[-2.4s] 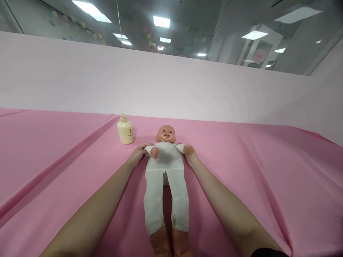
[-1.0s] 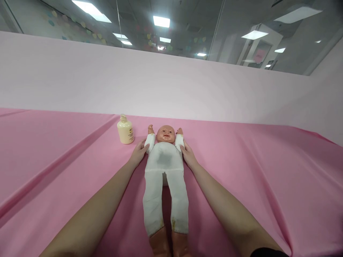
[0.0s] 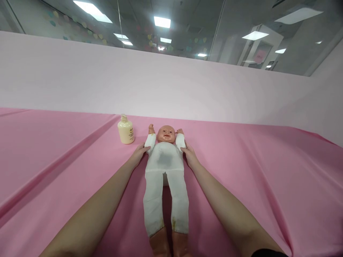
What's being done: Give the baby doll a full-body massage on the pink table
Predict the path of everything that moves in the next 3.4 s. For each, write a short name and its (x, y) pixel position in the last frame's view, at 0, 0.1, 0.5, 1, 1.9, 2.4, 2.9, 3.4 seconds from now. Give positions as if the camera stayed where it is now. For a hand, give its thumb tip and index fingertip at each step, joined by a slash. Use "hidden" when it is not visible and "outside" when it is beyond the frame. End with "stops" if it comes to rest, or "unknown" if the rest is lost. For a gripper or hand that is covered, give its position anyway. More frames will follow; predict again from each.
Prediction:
left hand: (151, 147)/(152, 144) (151, 148)/(152, 144) (152, 151)/(154, 144) (151, 153)/(152, 148) (143, 143)/(143, 140) (130, 141)/(130, 138) stops

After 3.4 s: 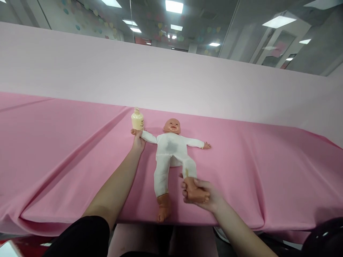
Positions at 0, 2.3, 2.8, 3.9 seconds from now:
left hand: (143, 131)/(143, 128) (154, 134)/(152, 131) (160, 138)/(160, 134) (157, 136)/(157, 132)

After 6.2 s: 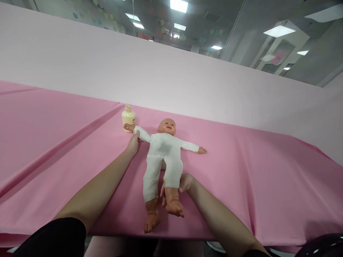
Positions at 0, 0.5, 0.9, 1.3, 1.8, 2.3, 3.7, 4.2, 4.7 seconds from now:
left hand: (138, 130)/(143, 129) (153, 143)/(155, 138) (154, 143)/(155, 138) (144, 133)/(144, 131) (149, 138)/(148, 134) (152, 144)/(157, 138) (153, 146)/(157, 141) unknown
right hand: (181, 189)/(165, 192) (180, 152)/(171, 154) (180, 154)/(169, 156) (182, 184)/(165, 186) (186, 155)/(178, 166) (181, 152)/(176, 161) (174, 154)/(168, 166) (170, 175)/(164, 184) (177, 181)/(163, 189)

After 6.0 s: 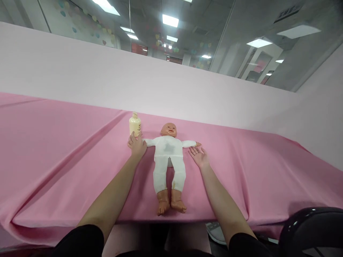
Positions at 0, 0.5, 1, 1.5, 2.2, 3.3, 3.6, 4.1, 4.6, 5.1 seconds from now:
left hand: (144, 141)/(143, 134) (151, 170)/(159, 151) (159, 171)/(167, 154) (164, 172)/(172, 162) (166, 158)/(169, 155) (163, 160)/(162, 156) (164, 161)/(164, 157) (164, 161)/(165, 156) (164, 158)/(166, 152) (165, 162)/(167, 156)
right hand: (200, 149)/(198, 146) (198, 147)/(193, 145) (198, 146)/(193, 144) (198, 145)/(194, 144) (191, 145)/(193, 139) (200, 146)/(202, 142) (201, 146)/(202, 142) (204, 147)/(201, 142) (182, 152)/(177, 149) (205, 148)/(199, 143)

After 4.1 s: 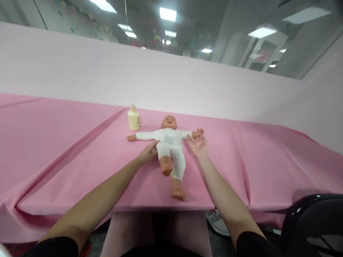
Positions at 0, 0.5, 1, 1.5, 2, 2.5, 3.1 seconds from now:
right hand: (203, 136)/(200, 131) (180, 141)/(175, 138) (204, 137)/(198, 133) (183, 140)/(176, 138) (202, 134)/(196, 130) (188, 137)/(181, 137) (181, 142)/(178, 146)

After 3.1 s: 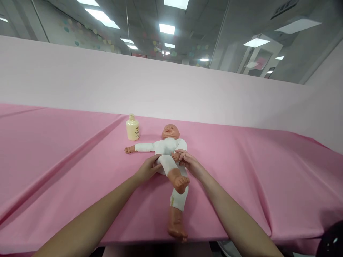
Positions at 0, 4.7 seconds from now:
right hand: (185, 155)/(182, 160) (197, 148)/(189, 144)

